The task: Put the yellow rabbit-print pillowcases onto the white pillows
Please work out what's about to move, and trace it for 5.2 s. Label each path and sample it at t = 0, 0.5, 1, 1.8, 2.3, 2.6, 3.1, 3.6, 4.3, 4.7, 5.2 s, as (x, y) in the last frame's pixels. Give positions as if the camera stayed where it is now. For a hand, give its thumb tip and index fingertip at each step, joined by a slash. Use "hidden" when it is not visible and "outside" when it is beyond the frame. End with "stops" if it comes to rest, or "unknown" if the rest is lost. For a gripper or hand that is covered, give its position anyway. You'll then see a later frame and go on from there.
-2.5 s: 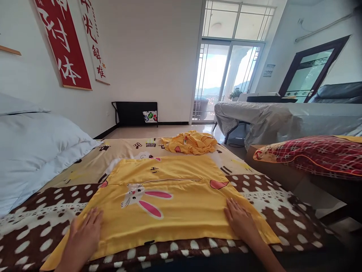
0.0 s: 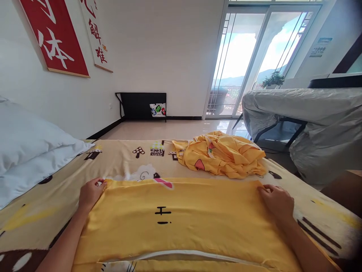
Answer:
right hand: (260, 187)/(261, 187) (257, 184)/(258, 183) (257, 183)/(256, 181) (191, 213)/(187, 197) (208, 196)/(206, 184) (191, 196)/(187, 181) (230, 197)/(230, 184) (247, 199)/(248, 186) (190, 239)/(188, 214) (243, 247)/(235, 219) unknown

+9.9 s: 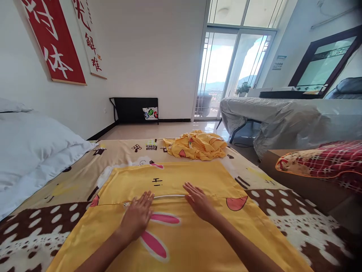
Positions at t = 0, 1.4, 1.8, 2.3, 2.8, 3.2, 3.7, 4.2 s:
yellow rabbit-print pillowcase: (171, 212) (171, 212) (171, 212) (171, 212) (172, 207) (171, 203) (169, 201) (167, 199)
left hand: (151, 209)/(155, 195) (131, 175)/(127, 169) (126, 172)/(127, 168) (172, 187)/(175, 181) (175, 198)/(175, 182) (173, 189)/(172, 175) (173, 180)/(170, 172) (170, 180)/(171, 173)
right hand: (186, 197)/(183, 187) (203, 170)/(206, 164) (214, 171)/(216, 167) (169, 216)/(164, 201) (173, 220)/(167, 207) (171, 229)/(171, 221) (164, 227)/(172, 235) unknown

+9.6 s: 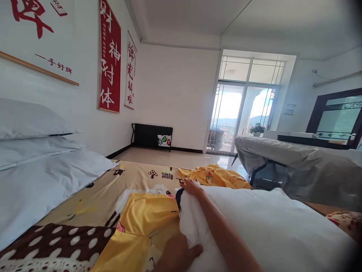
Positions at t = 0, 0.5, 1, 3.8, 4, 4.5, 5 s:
white pillow with dark tag: (261, 230) (257, 226) (261, 232) (324, 267) (328, 271) outside (287, 265)
left hand: (200, 249)/(188, 248) (204, 256)/(202, 224) (206, 269)/(210, 238) (183, 266)/(195, 245) (185, 267)/(198, 251) (210, 259)/(213, 248) outside/(190, 270)
right hand: (181, 185)/(184, 184) (183, 197)/(188, 195) unknown

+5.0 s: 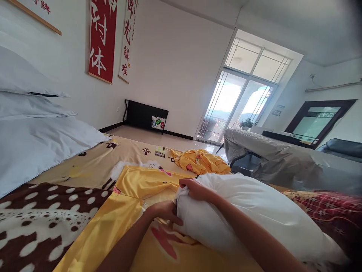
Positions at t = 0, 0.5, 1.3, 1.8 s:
white pillow with dark tag: (252, 216) (247, 213) (245, 209) (242, 204)
left hand: (181, 225)/(177, 220) (192, 204)/(187, 192) (191, 199)/(190, 196) (186, 199)/(184, 199)
right hand: (194, 192)/(187, 188) (190, 195)/(183, 189) (211, 210)/(208, 190) (203, 208)/(184, 183)

